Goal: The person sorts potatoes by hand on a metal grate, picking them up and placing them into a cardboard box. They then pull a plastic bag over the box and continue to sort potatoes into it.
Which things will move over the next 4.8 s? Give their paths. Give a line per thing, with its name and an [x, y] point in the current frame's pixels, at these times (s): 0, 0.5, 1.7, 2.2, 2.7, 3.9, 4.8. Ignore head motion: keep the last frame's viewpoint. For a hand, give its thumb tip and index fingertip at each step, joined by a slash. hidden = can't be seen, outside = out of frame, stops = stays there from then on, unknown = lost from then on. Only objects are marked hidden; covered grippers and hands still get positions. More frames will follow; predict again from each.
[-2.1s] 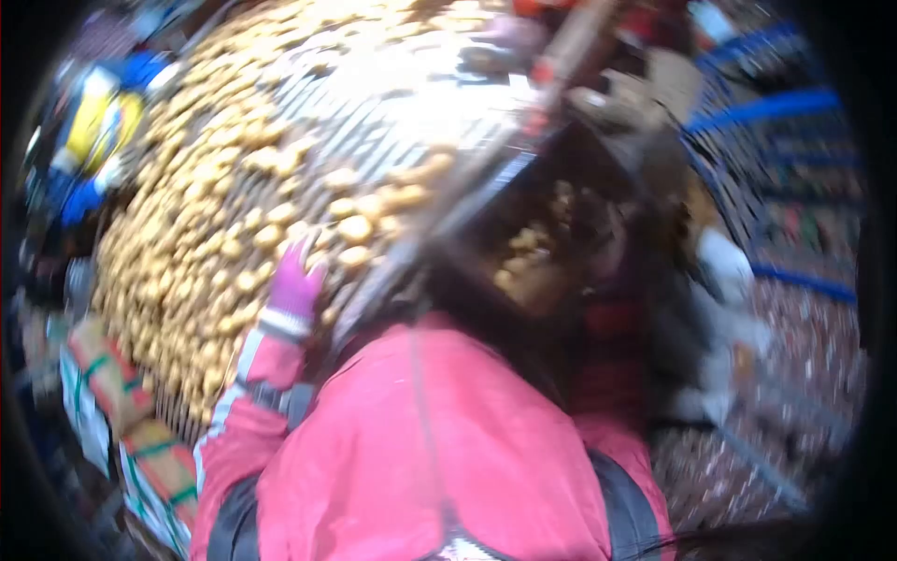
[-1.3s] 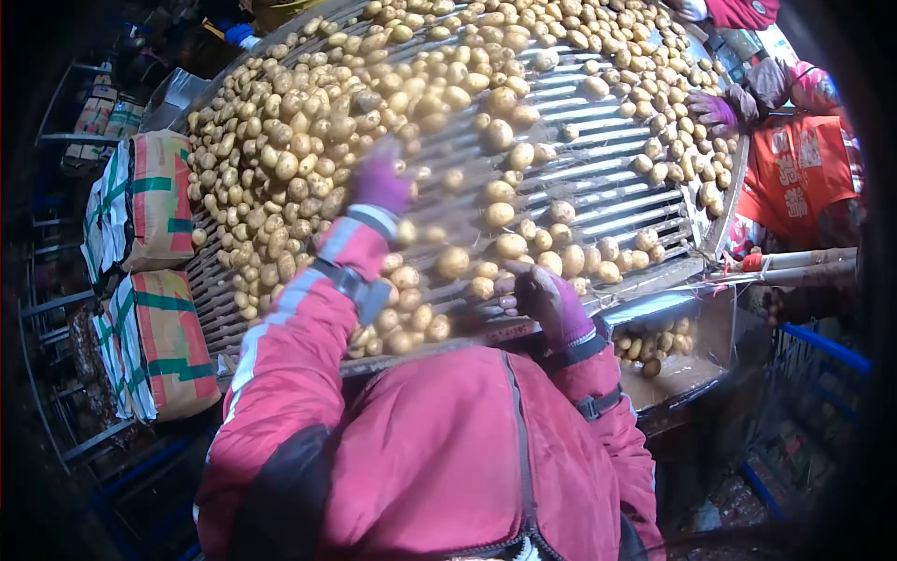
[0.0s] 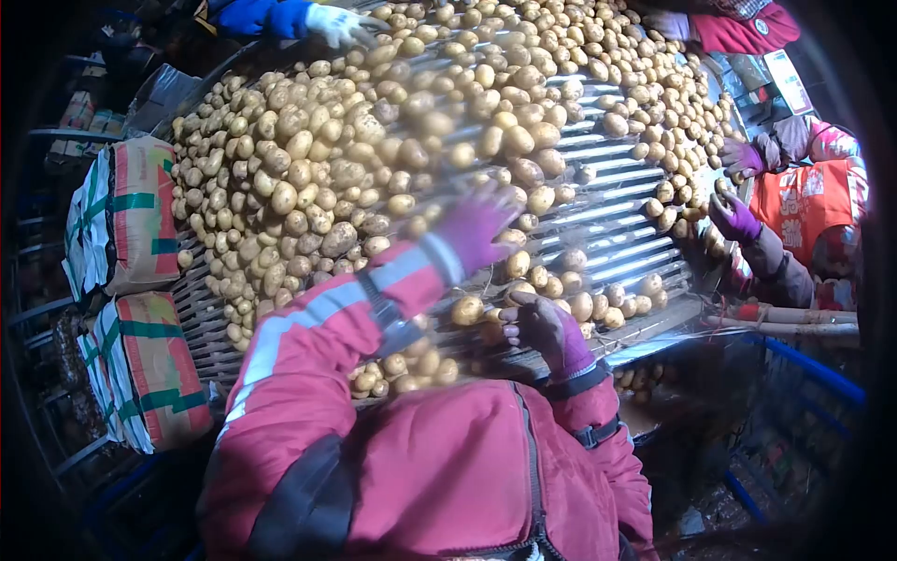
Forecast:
left hand: [515, 246]/[518, 200] [510, 238]/[507, 207] [473, 244]/[471, 218] [424, 167]/[426, 152] [388, 179]/[373, 152] [494, 284]/[502, 270] [387, 145]/[381, 133]
right hand: [531, 300]/[511, 292] [530, 312]/[513, 299] [525, 306]/[506, 297] [528, 313]/[517, 303] [525, 311]/[507, 309] [522, 291]/[497, 291] [526, 310]/[509, 311]

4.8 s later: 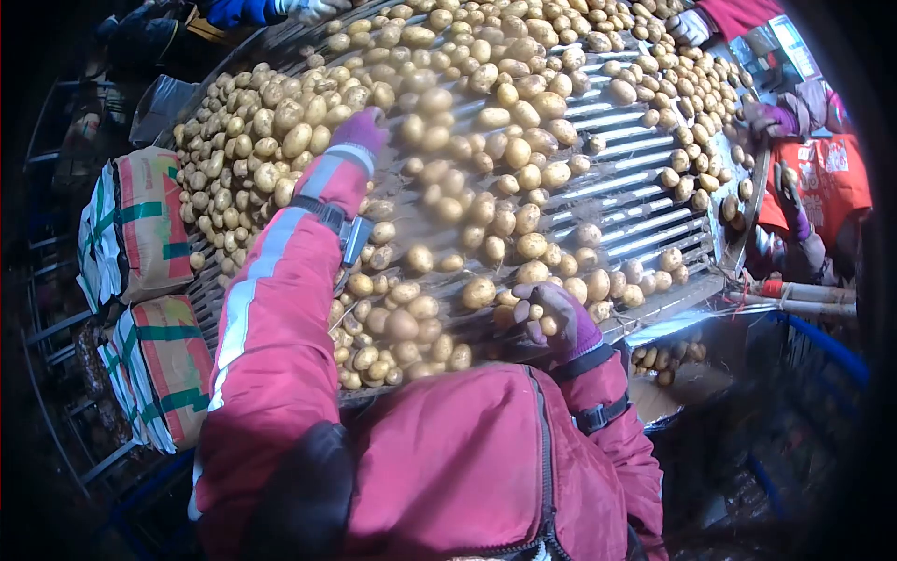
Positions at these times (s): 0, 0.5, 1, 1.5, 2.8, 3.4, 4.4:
handful of small potatoes: [542, 320] [542, 334] [530, 327] [518, 300] [619, 377] hidden hidden
round brownish potato: hidden hidden hidden hidden [583, 328] [640, 408] hidden
left hand: [386, 129]/[379, 118] [397, 122]/[379, 111] [405, 122]/[394, 112] [441, 159]/[439, 152] [597, 337]/[600, 314] [642, 418]/[652, 395] [607, 351]/[615, 332]
right hand: [537, 291]/[520, 293] [543, 310]/[527, 299] [529, 303]/[509, 295] [537, 265]/[501, 263] [630, 365]/[618, 342] [676, 449]/[674, 429] [676, 454]/[672, 429]

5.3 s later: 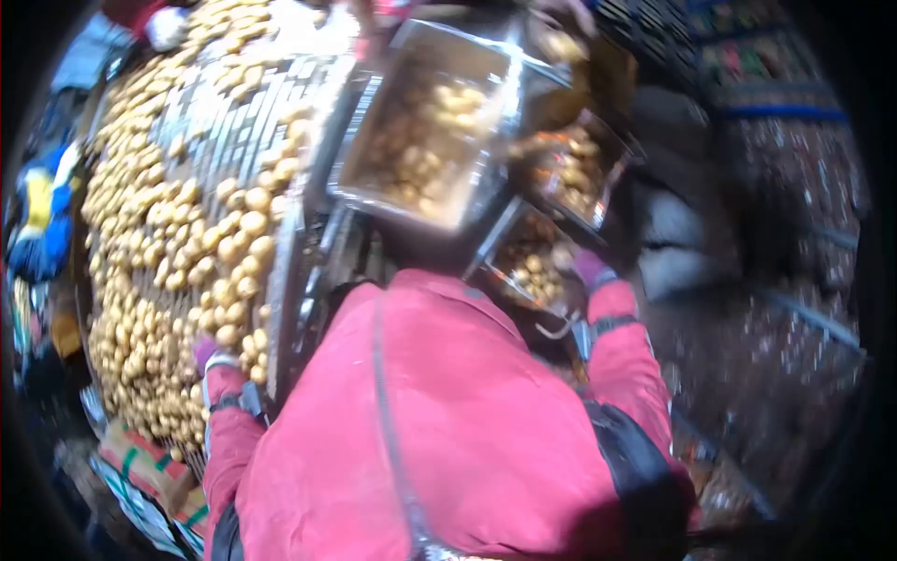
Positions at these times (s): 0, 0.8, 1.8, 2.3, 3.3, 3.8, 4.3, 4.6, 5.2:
left hand: [204, 318]/[187, 324] [211, 404]/[187, 410] [213, 385]/[192, 377] [201, 308]/[172, 296] [213, 381]/[205, 371] [207, 339]/[200, 333] [198, 334]/[191, 322] [193, 315]/[189, 305] [206, 304]/[200, 297]
right hand: [566, 263]/[572, 244] [243, 342]/[232, 342] [223, 293]/[216, 288] [210, 229]/[216, 208] [188, 224]/[192, 208] [190, 232]/[188, 216] [170, 236]/[177, 236] [202, 282]/[206, 296] [217, 290]/[225, 306]

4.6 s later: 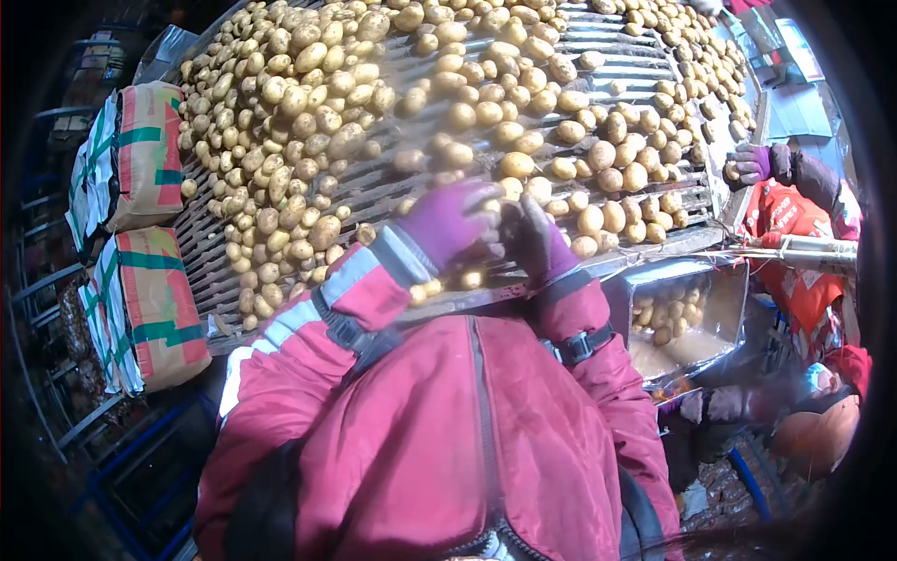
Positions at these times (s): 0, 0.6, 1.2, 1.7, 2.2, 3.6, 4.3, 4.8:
handful of small potatoes: hidden hidden [507, 268] [484, 264] [494, 266] [447, 270] [456, 282] [513, 295]
left hand: [491, 219]/[494, 201] [465, 193]/[462, 175] [480, 229]/[479, 214] [365, 185]/[366, 173] [402, 180]/[400, 175] [328, 220]/[328, 207] [388, 195]/[390, 182] [506, 300]/[527, 271]
right hand: [517, 200]/[492, 203] [522, 229]/[497, 238] [519, 241]/[483, 225] [485, 242]/[465, 245] [491, 242]/[470, 242] [450, 243]/[425, 249] [459, 249]/[436, 250] [524, 268]/[498, 263]

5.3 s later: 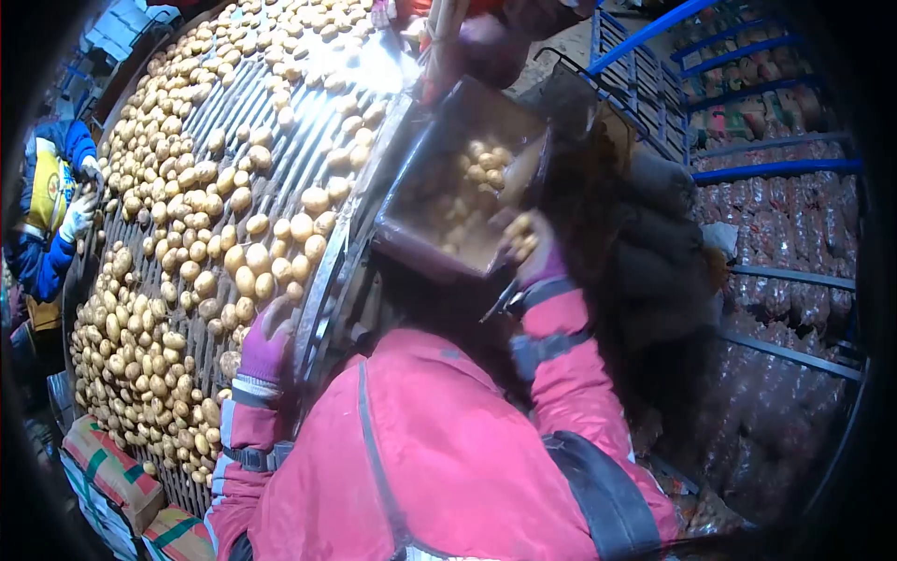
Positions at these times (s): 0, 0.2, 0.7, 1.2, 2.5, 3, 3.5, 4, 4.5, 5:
large round potato: [233, 363] [233, 363] [233, 363] [233, 363] [226, 331] [314, 310] hidden hidden hidden hidden
large oblong potato: hidden hidden hidden hidden hidden [207, 406] [207, 406] [207, 406] [207, 406] [210, 379]
left hand: [291, 325]/[284, 299] [291, 326]/[285, 301] [217, 371]/[207, 357] [230, 403]/[211, 387] [235, 334]/[220, 317] [302, 308]/[305, 290] [272, 385]/[253, 357] [193, 365]/[179, 350] [250, 401]/[234, 383] [211, 384]/[199, 373]
right hand: [533, 213]/[506, 215] [604, 147]/[582, 144] [368, 257]/[357, 278] [248, 388]/[257, 397] [558, 295]/[555, 283] [299, 334]/[290, 295] [623, 224]/[619, 216] [340, 294]/[332, 276] [256, 317]/[242, 313] [240, 361]/[236, 350]

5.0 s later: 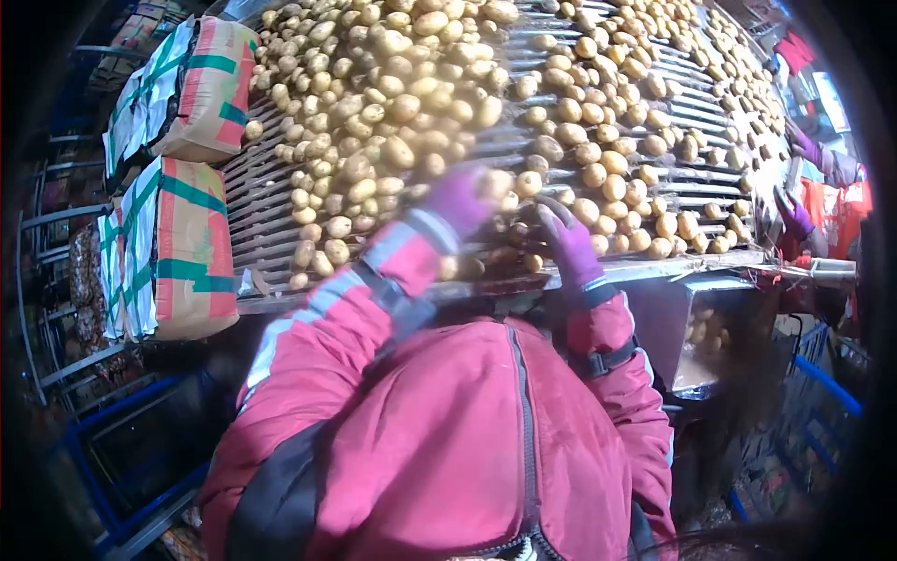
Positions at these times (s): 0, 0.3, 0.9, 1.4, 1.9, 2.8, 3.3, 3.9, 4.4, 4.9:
large oblong potato: [493, 187] [527, 237] [525, 255] [538, 269] [542, 264] [548, 269] [537, 256] [543, 260] [572, 318] [573, 297]
oval tan potato: hidden hidden hidden hidden hidden hidden hidden [535, 212] [576, 275] [570, 255]
left hand: [498, 193]/[493, 169] [507, 241]/[518, 209] [358, 182]/[340, 165] [395, 124]/[388, 105] [459, 178]/[461, 150] [534, 89]/[529, 56] [388, 58]/[386, 41] [537, 208]/[559, 197] [500, 58]/[499, 33] [543, 90]/[541, 77]
right hand: [540, 218]/[535, 204] [532, 231]/[526, 208] [546, 222]/[509, 222] [561, 235]/[532, 229] [552, 239]/[538, 230] [577, 236]/[548, 231] [546, 229]/[539, 214] [555, 213]/[531, 200] [577, 287]/[575, 256] [597, 253]/[563, 250]

